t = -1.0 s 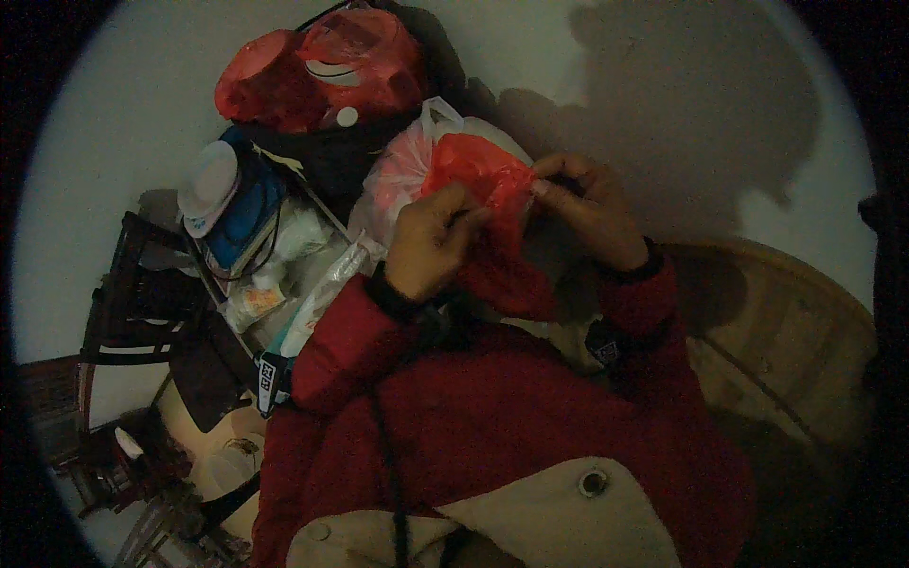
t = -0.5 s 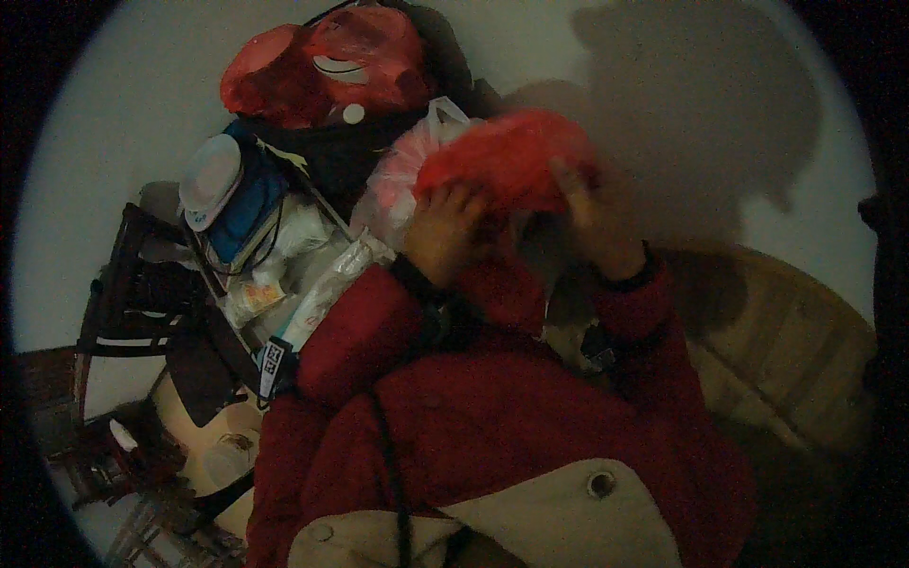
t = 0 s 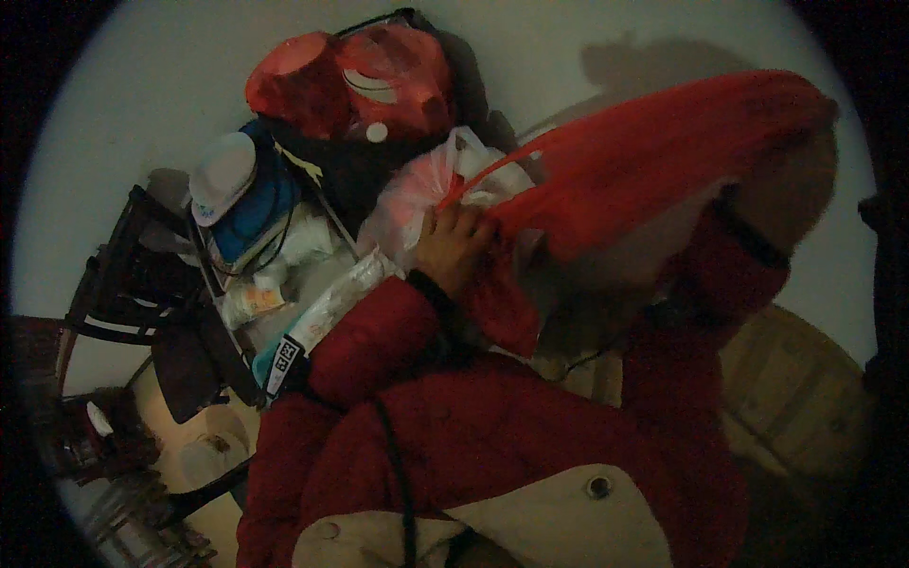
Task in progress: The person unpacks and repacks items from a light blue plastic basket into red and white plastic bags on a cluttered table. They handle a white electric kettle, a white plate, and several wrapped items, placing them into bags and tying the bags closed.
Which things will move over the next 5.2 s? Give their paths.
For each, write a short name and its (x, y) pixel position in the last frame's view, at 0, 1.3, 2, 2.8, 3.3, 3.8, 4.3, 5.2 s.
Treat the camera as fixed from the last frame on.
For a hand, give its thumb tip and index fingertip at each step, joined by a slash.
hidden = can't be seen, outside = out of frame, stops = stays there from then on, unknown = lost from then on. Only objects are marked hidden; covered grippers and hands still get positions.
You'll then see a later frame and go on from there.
red plastic bag: (653, 153) (413, 176) (401, 196) (385, 168) (399, 160) (355, 161) (376, 65) (414, 53)
left hand: (479, 244)/(488, 224) (363, 140)/(367, 123) (334, 128)/(321, 112) (268, 179)/(286, 162) (336, 154)/(329, 149) (299, 200)/(290, 187) (270, 67)/(279, 52) (385, 100)/(379, 101)
right hand: (731, 114)/(707, 109) (441, 161)/(433, 127) (413, 152)/(414, 149) (455, 136)/(462, 132) (442, 148)/(435, 97) (413, 176)/(403, 164) (473, 50)/(473, 43) (481, 71)/(482, 57)

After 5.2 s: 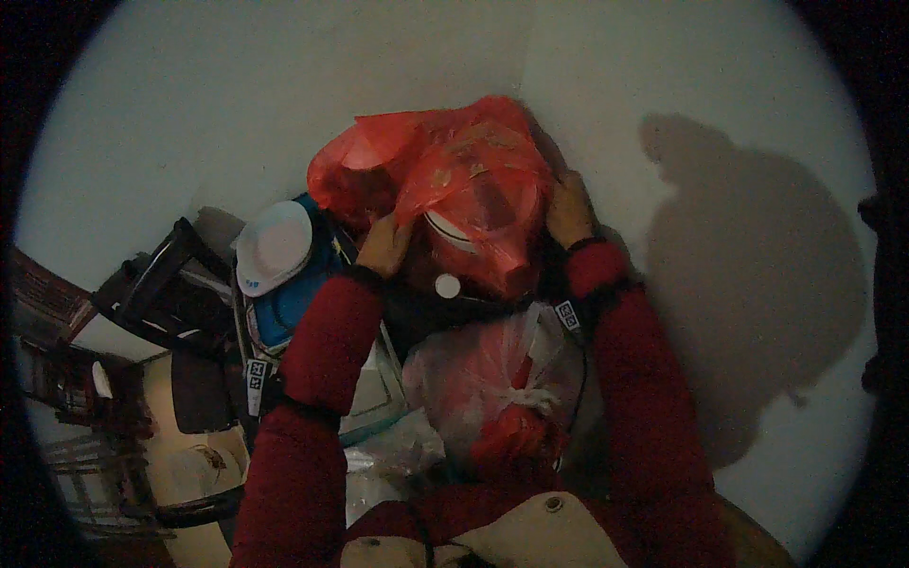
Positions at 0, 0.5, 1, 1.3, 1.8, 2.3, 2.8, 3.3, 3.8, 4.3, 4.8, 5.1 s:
red plastic bag: (462, 159) (456, 179) (467, 188) (474, 194) (480, 209) (468, 218) stops
light blue plastic basket with wrapped items: (386, 469) (386, 469) (386, 469) (386, 469) (386, 469) (386, 469) (385, 470) (366, 483) (330, 405) (331, 382) (340, 372) (337, 366)
left hand: (413, 224)/(410, 218) (429, 265)/(440, 239) (413, 236)/(415, 233) (412, 228)/(409, 224) (423, 250)/(427, 240) (272, 474)/(272, 470) (356, 484)/(361, 483) (326, 486)/(335, 481) (286, 424)/(292, 420) (279, 392)/(284, 388) (285, 416)/(288, 408) (291, 460)/(295, 454)
right hand: (545, 194)/(550, 172) (549, 262)/(548, 235) (546, 274)/(560, 272) (542, 269)/(559, 235) (526, 246)/(527, 217) (458, 480)/(456, 431) (451, 472)/(445, 452) (431, 474)/(423, 451) (381, 363)/(385, 344) (387, 347)/(388, 326) (409, 331)/(427, 306) (392, 378)/(394, 358)

